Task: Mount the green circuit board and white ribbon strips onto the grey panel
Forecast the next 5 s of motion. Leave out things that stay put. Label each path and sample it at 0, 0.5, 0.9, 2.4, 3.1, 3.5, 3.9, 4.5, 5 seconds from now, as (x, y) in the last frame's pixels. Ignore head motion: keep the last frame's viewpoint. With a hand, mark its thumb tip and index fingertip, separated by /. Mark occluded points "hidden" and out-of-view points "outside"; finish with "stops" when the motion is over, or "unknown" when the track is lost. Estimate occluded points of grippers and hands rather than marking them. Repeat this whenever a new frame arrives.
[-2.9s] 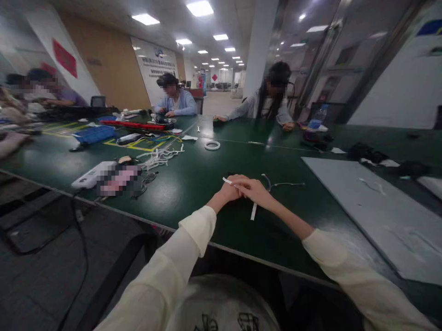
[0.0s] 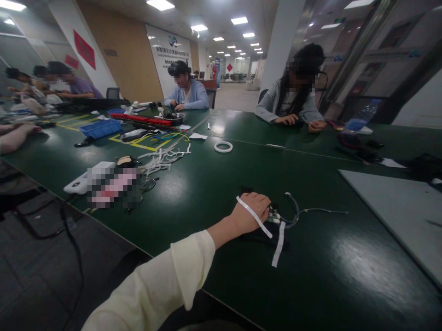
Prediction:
green circuit board in black bracket with cables: (271, 216) (269, 214) hidden (262, 226) (265, 222) (266, 220) (263, 217) (260, 203) (253, 189)
grey panel: (405, 217) (405, 217) (405, 217) (405, 217) (405, 217) (405, 217) outside outside outside
white ribbon strip: (255, 216) (254, 214) hidden (252, 211) (249, 206) (246, 208) (240, 217) (231, 206) (224, 197)
white ribbon strip: hidden hidden (240, 223) (268, 247) (245, 235) (237, 226) (233, 228) (222, 229) (218, 233)
white ribbon strip: (279, 245) (279, 245) (279, 245) (279, 245) (279, 245) (279, 245) (277, 242) (276, 222) (271, 201)
left hand: (270, 210)/(272, 204) (269, 210)/(270, 205) (268, 213)/(269, 207) (268, 214)/(266, 214) (269, 214)/(271, 209) (269, 215)/(271, 196) (261, 248)/(271, 203) (258, 231)/(265, 185) (256, 215)/(255, 169)

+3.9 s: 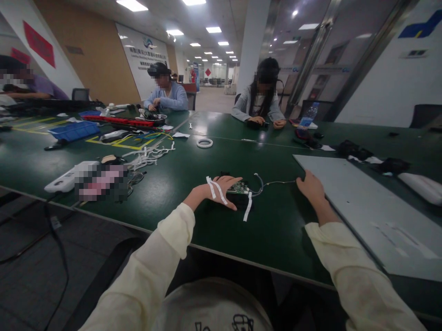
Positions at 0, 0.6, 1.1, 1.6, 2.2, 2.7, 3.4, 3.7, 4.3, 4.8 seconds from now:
green circuit board in black bracket with cables: (236, 188) (232, 176) (227, 166) (228, 168) (235, 189) (234, 187) (233, 185) (229, 180) stops
grey panel: (369, 207) (371, 209) (333, 198) (270, 201) (241, 195) stops
white ribbon strip: (220, 191) (211, 181) (205, 175) (205, 174) (217, 188) (215, 186) (213, 185) (209, 182) stops
white ribbon strip: (211, 188) (201, 178) (196, 175) (196, 175) (207, 184) (205, 183) (204, 181) (200, 179) stops
white ribbon strip: (248, 207) (245, 190) (241, 175) (240, 174) (245, 202) (243, 200) (241, 197) (238, 197) (233, 196) (229, 197)
left hand: (235, 210)/(242, 179) (232, 195)/(236, 164) (229, 184)/(228, 152) (229, 183)/(228, 154) (232, 203)/(240, 179) (230, 203)/(235, 176) (228, 201)/(234, 176) (223, 195)/(230, 168) (223, 194)/(231, 170) (218, 189)/(231, 174)
right hand: (299, 178)/(306, 171) (306, 177)/(306, 173) (272, 175)/(268, 172) (225, 211)/(215, 206) (216, 235)/(205, 227) (217, 235)/(204, 228) (218, 231)/(206, 225) (231, 202)/(222, 195) (250, 183)/(242, 175) (250, 181)/(244, 177)

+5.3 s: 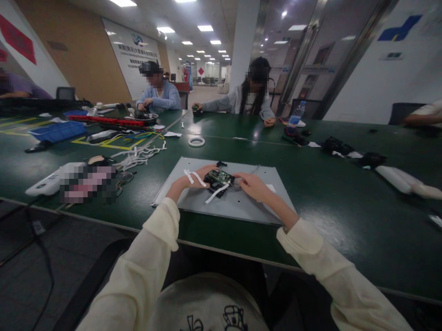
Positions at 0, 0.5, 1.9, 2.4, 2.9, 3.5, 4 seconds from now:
green circuit board in black bracket with cables: (219, 179) (217, 175) (223, 173) (228, 175) (230, 175) (228, 178) (228, 178)
white ribbon strip: (199, 178) (194, 169) (201, 182) (205, 175) (183, 169) (165, 182) (188, 191)
white ribbon strip: (189, 176) (185, 172) (194, 184) (198, 177) (170, 173) (151, 185) (180, 195)
white ribbon strip: (217, 193) (205, 186) hidden hidden (216, 169) stops
left hand: (207, 185)/(219, 170) (202, 166)/(205, 159) (204, 184)/(209, 181) (210, 178)/(213, 175) (197, 172)/(196, 176) (181, 186)/(182, 185) (201, 193)/(192, 187)
right hand: (239, 182)/(232, 177) (246, 189)/(236, 182) (252, 170)/(246, 166) (244, 180)/(240, 176) (240, 185)/(242, 179) (236, 185)/(241, 183) (235, 185)/(240, 183)

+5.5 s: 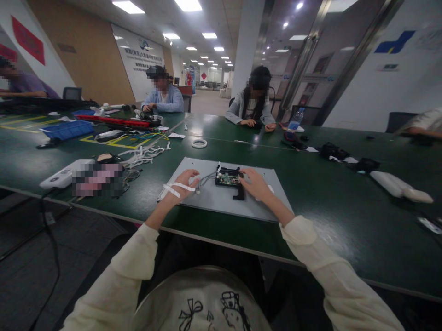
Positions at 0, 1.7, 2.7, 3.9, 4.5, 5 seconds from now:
white ribbon strip: (184, 187) hidden (217, 162) (210, 170) stops
white ribbon strip: (172, 190) hidden (206, 165) (204, 173) stops
white ribbon strip: (218, 170) hidden (235, 168) (222, 167) stops
right hand: (240, 179)/(239, 173) (234, 185)/(231, 178) (245, 169)/(241, 168) (228, 166)/(228, 167) stops

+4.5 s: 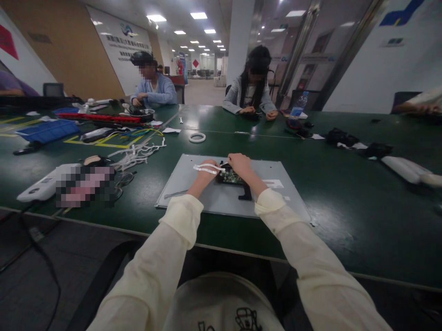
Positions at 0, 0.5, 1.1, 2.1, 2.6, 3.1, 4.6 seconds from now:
green circuit board in black bracket with cables: (232, 177) (232, 177) (232, 177) (232, 177) (232, 177) (233, 176) (242, 181)
white ribbon strip: (210, 165) (209, 165) (209, 164) (206, 165) (209, 169) (212, 172) (246, 172)
white ribbon strip: (204, 169) (202, 169) (203, 168) (198, 169) (202, 171) (207, 177) (226, 175)
left hand: (219, 167)/(217, 172) (219, 166)/(215, 172) (219, 168)/(213, 172) (213, 167)/(213, 167) (213, 168)/(213, 169) (222, 166)/(221, 168) (238, 169)/(241, 168)
right hand: (229, 160)/(230, 161) (231, 159)/(230, 160) (229, 161)/(230, 160) (229, 161)/(230, 161) (231, 157)/(231, 158) (222, 178)/(224, 186) (254, 176)/(252, 183)

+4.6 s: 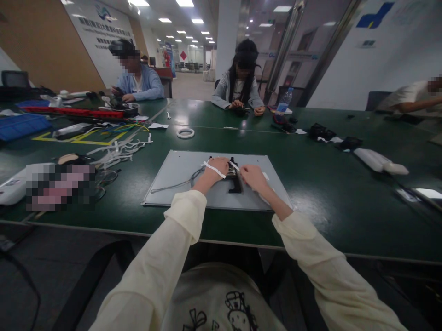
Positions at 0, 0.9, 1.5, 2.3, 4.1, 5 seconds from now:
green circuit board in black bracket with cables: (231, 175) (230, 173) (231, 177) (231, 177) (216, 171) (233, 165)
grey panel: (218, 180) (218, 180) (218, 180) (218, 180) (220, 182) (249, 174)
white ribbon strip: (234, 166) (233, 166) (223, 165) (223, 165) (223, 165) (234, 159)
white ribbon strip: (215, 170) (214, 170) (214, 170) (240, 168) hidden hidden
white ribbon strip: hidden hidden hidden hidden (202, 166) (223, 155)
left hand: (227, 164)/(229, 163) (225, 165)/(227, 160) (225, 157)/(229, 147) (240, 163)/(232, 176) unknown
right hand: (241, 170)/(240, 177) (244, 174)/(246, 175) (229, 170)/(228, 180) (244, 164)/(250, 176) (225, 203)/(221, 177) (234, 191)/(233, 172)

